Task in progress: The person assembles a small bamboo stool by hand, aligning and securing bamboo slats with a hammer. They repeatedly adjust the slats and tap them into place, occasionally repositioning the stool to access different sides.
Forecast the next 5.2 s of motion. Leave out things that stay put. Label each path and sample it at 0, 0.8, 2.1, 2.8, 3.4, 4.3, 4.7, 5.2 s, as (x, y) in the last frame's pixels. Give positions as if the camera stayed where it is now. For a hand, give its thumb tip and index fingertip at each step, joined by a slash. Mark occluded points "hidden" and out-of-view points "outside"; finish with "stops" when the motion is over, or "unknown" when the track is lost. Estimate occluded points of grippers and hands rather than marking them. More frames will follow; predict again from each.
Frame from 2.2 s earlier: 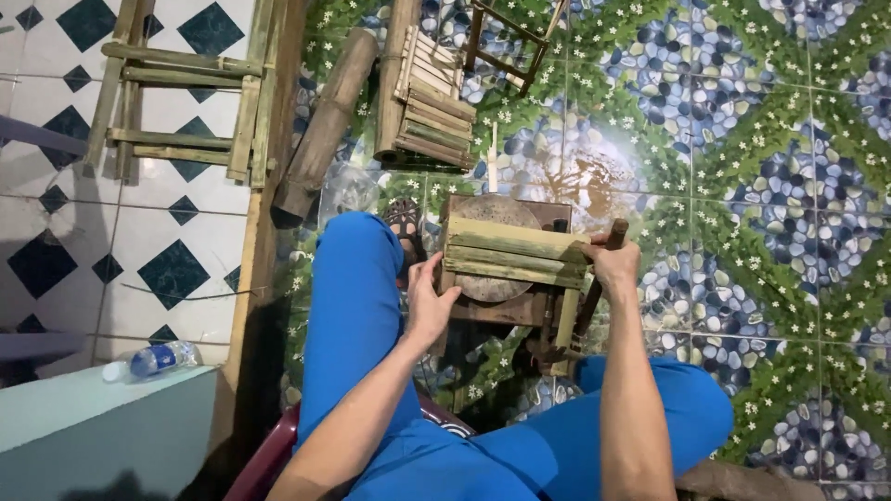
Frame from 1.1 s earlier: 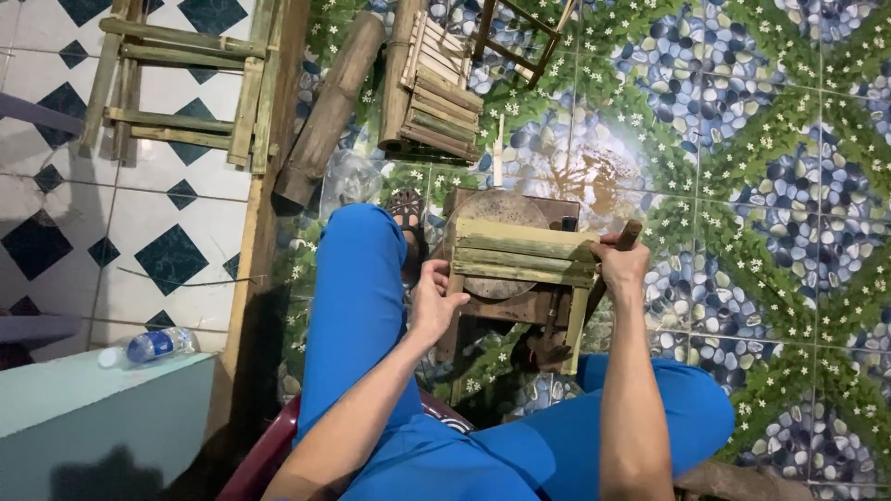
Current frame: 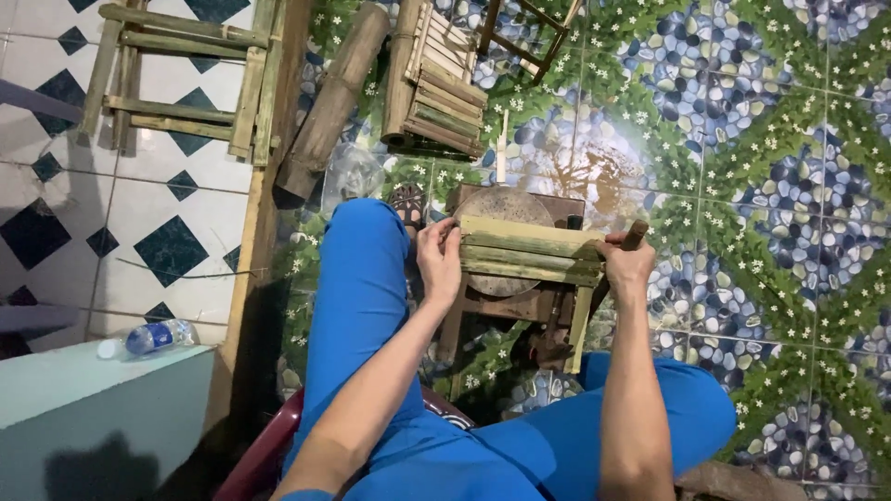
claw hammer with wooden handle: (608, 281) (608, 280) (688, 330) (690, 414) (572, 420) (613, 272) (615, 268) (620, 269)
left hand: (457, 229)/(451, 221) (464, 229)/(459, 237) (462, 231)/(456, 238) (554, 342)/(568, 321) (537, 368)/(551, 338) (466, 278)/(443, 260) stops
right hand: (602, 245)/(611, 238) (601, 245)/(610, 238) (738, 308)/(722, 314) (798, 489)/(769, 451) (576, 488)/(556, 447) (586, 275)/(599, 270) stops

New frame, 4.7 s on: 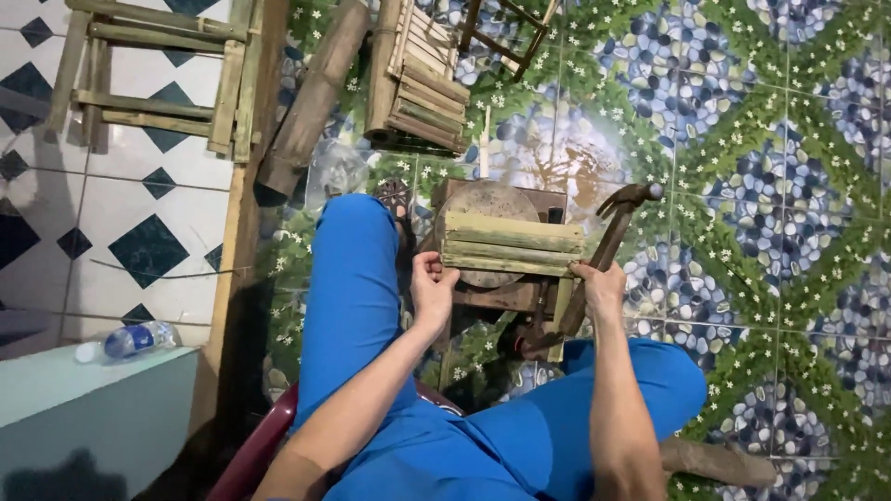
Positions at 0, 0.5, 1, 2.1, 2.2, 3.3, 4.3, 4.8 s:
claw hammer with wooden handle: (600, 262) (605, 262) (604, 260) (602, 260) (600, 262) (597, 276) (598, 268) (588, 300)
left hand: (458, 272)/(438, 256) (454, 274)/(436, 256) (456, 271)/(436, 256) (451, 227)/(455, 215) (450, 226)/(451, 214) (470, 250)/(449, 204) stops
right hand: (574, 267)/(586, 263) (579, 267)/(590, 262) (578, 266)/(589, 260) (578, 266)/(587, 260) (578, 267)/(587, 261) (577, 289)/(585, 282) (579, 285)/(586, 274) (563, 314)/(573, 307)

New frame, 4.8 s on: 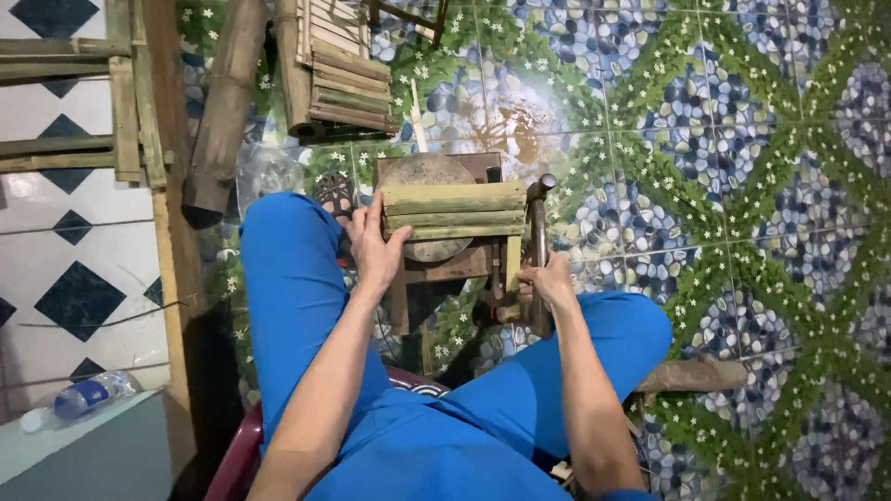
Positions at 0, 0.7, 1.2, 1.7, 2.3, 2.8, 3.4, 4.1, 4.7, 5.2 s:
claw hammer with wooden handle: (539, 253) (548, 258) (549, 254) (560, 252) (540, 238) (482, 241) (480, 240) (548, 255) (550, 247) (556, 248)
left hand: (410, 230)/(381, 191) (409, 232)/(375, 191) (411, 231)/(376, 191) (414, 231)/(380, 193) (412, 229)/(369, 194) (417, 232)/(377, 197) (418, 232)/(383, 201) (413, 231)/(378, 194) (415, 233)/(371, 197) (413, 250)/(379, 194)
right hand: (518, 272)/(526, 264) (525, 272)/(537, 267) (525, 267)/(538, 262) (536, 262)/(546, 260) (515, 250)/(526, 246) (467, 257)/(471, 255) (466, 258)/(471, 256) (528, 258)/(535, 248) (533, 254)/(541, 246) (536, 256)/(543, 247)

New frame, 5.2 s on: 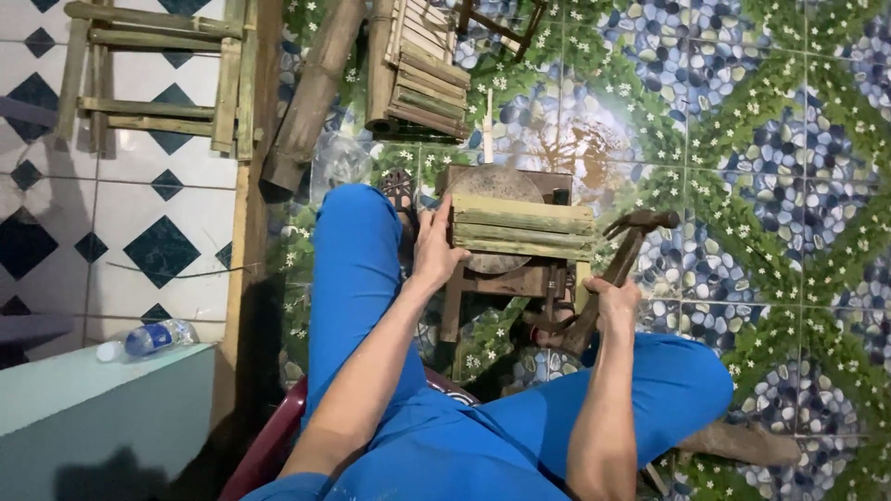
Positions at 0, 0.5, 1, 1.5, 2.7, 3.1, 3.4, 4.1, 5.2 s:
claw hammer with wooden handle: (614, 278) (617, 281) (616, 278) (613, 279) (618, 275) (614, 276) (616, 277) (604, 279) (513, 285)
left hand: (471, 255)/(448, 195) (469, 253)/(445, 197) (477, 250)/(441, 192) (463, 216)/(461, 199) (466, 218)/(456, 193) (468, 219)/(465, 195) (462, 214)/(465, 192) stops
right hand: (591, 282)/(601, 275) (595, 282)/(606, 278) (593, 282)/(605, 278) (590, 282)/(604, 276) (594, 281)/(605, 274) (593, 283)/(604, 274) (593, 281)/(604, 274) (584, 282)/(595, 276) (502, 289)/(513, 271)

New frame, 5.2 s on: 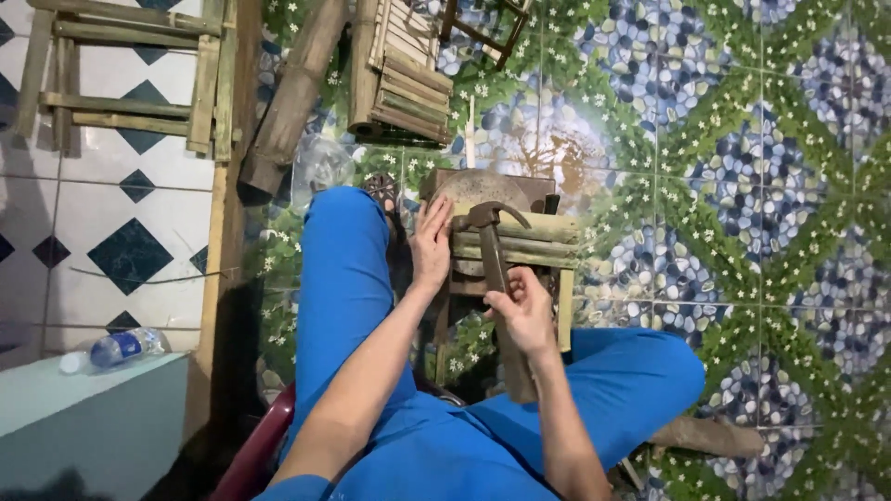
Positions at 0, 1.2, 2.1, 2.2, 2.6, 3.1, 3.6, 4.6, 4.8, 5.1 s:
claw hammer with wooden handle: (500, 292) (502, 267) (504, 269) (511, 265) (500, 267) (538, 315) (578, 327) (572, 325) (575, 327) (605, 315)
left hand: (447, 219)/(452, 195) (452, 218)/(453, 196) (449, 221)/(448, 198) (451, 220)/(449, 195) (451, 217)/(448, 192) (430, 220)/(426, 195) (459, 287)/(442, 237) (458, 280)/(438, 230) (458, 259)/(435, 230) (455, 240)/(441, 208)
right hand: (490, 296)/(500, 279) (488, 281)/(506, 250) (489, 289)/(514, 257) (487, 291)/(517, 263) (486, 279)/(505, 250) (525, 308)/(530, 302) (568, 308)/(579, 309) (562, 313)/(575, 305) (564, 313)/(579, 308) (585, 305)/(596, 302)

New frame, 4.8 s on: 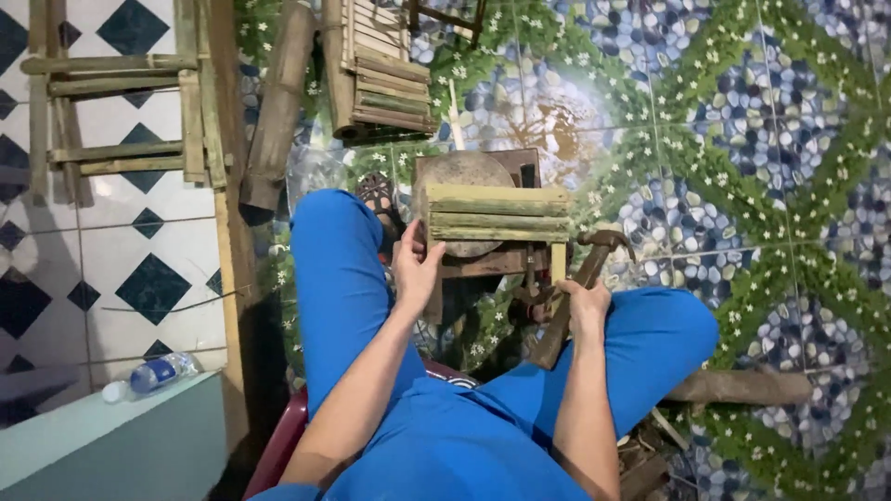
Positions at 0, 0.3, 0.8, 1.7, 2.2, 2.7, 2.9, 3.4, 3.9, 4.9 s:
claw hammer with wooden handle: (576, 294) (594, 276) (457, 258) (460, 243) (451, 261) (497, 284) (556, 284) (560, 286) (563, 282) (567, 267)
bamboo stool frame with green slats: (497, 217) (485, 219) (479, 224) (479, 222) (479, 225) (482, 224) (485, 222) stops
left hand: (442, 246)/(416, 222) (434, 228)/(413, 198) (415, 197)/(411, 193) (416, 199)/(416, 190) (407, 199)/(408, 190) (410, 206)/(405, 192) (426, 217)/(410, 213) (454, 234)/(422, 210) (427, 205)/(417, 202) (438, 255)/(419, 218)
right hand: (563, 282)/(578, 275) (572, 270)/(583, 265) (443, 262)/(458, 258) (441, 263)/(468, 249) (441, 271)/(464, 246) (482, 281)/(492, 275) (536, 281)/(549, 267) (549, 273)/(560, 267) (551, 273)/(561, 263) (556, 261)/(566, 249)

